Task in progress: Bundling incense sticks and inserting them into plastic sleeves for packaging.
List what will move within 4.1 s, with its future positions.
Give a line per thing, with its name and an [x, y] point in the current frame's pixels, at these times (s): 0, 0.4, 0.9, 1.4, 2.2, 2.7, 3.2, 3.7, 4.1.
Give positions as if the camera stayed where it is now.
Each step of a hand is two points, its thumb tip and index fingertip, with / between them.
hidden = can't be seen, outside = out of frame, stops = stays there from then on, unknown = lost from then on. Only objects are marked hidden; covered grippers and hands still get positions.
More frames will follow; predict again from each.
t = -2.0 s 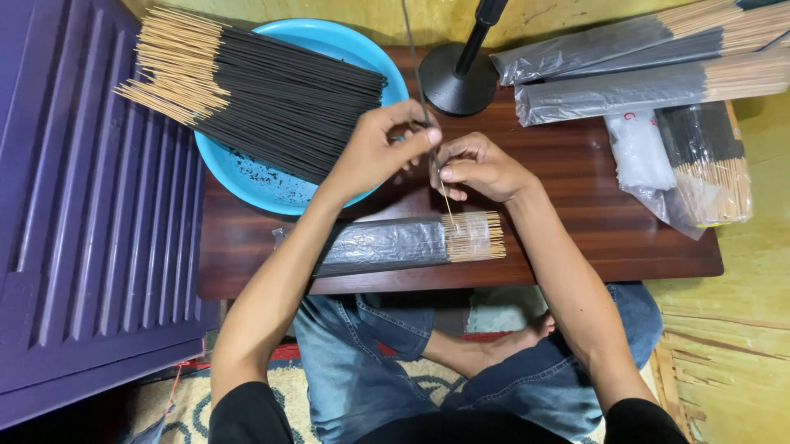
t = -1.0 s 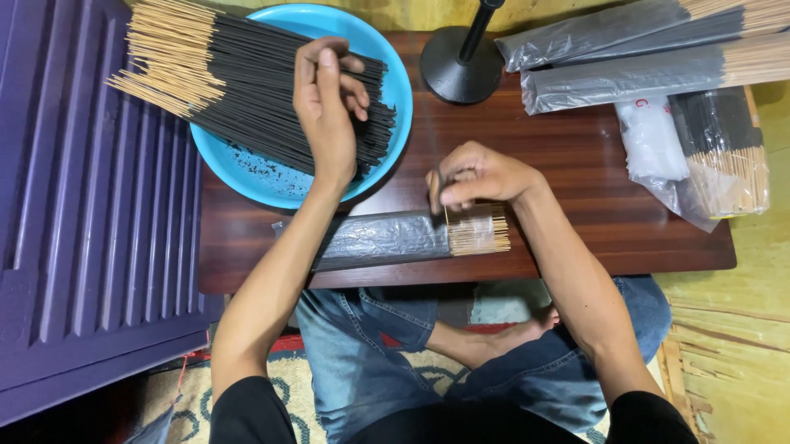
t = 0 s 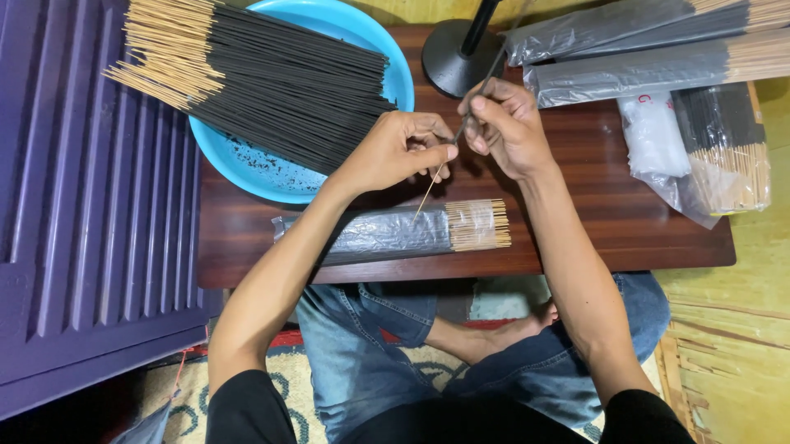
black incense stick with bamboo end: [469, 113] [459, 129] [448, 157] [440, 181] [444, 166] [455, 135] [471, 111] [430, 96] [411, 75]
left hand: [453, 156]/[450, 157] [452, 155]/[454, 151] [451, 158]/[455, 155] [451, 176]/[446, 179] [453, 161]/[448, 168] [446, 148]/[449, 159] [447, 139]/[449, 154] [434, 115]/[439, 117] [428, 102]/[435, 95]
right hand: [474, 104]/[466, 107] [473, 103]/[462, 107] [464, 110]/[458, 114] [517, 66]/[504, 81] [501, 79]/[487, 90] [521, 70]/[501, 75] [475, 105]/[469, 109] [576, 61]/[504, 88] [459, 128]/[444, 131]

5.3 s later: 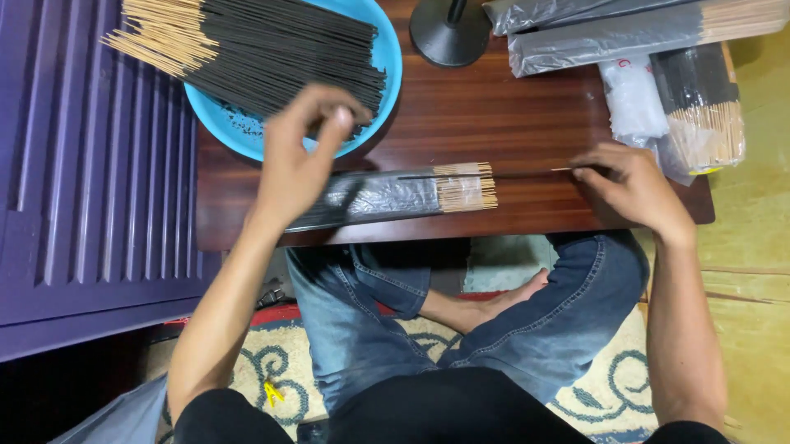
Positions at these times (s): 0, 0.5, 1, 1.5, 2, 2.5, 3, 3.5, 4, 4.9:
black incense stick with bamboo end: [488, 174] [559, 194] [563, 189] [574, 188] [576, 188] [538, 183] [479, 181] [463, 179] [448, 180] [453, 177]
left hand: [350, 117]/[359, 111] [383, 250]/[374, 189] [381, 252]/[375, 189] [368, 252]/[376, 186] [370, 251]/[377, 187] [370, 251]/[377, 187] [368, 252]/[375, 187] [369, 252]/[375, 188] [370, 253]/[374, 191] [374, 249]/[382, 192]
right hand: [583, 174]/[576, 164] [647, 202]/[645, 189] [646, 198]/[644, 183] [662, 198]/[659, 185] [667, 196]/[663, 184] [626, 189]/[619, 180] [564, 185]/[557, 174] [546, 181]/[543, 167] [528, 183]/[525, 174] [537, 172]/[529, 166]

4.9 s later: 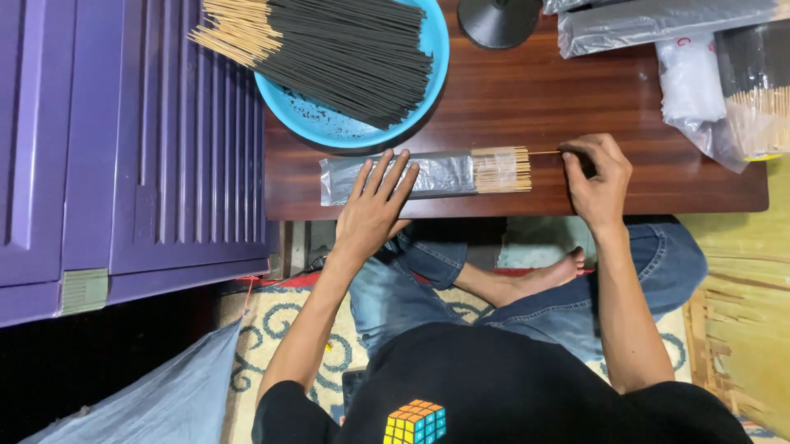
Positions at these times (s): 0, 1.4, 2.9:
left hand: [409, 217]/[419, 163] [407, 215]/[418, 161] [429, 217]/[404, 155]
right hand: [568, 152]/[560, 145] [543, 154]/[537, 145] [266, 15]/[261, 4]

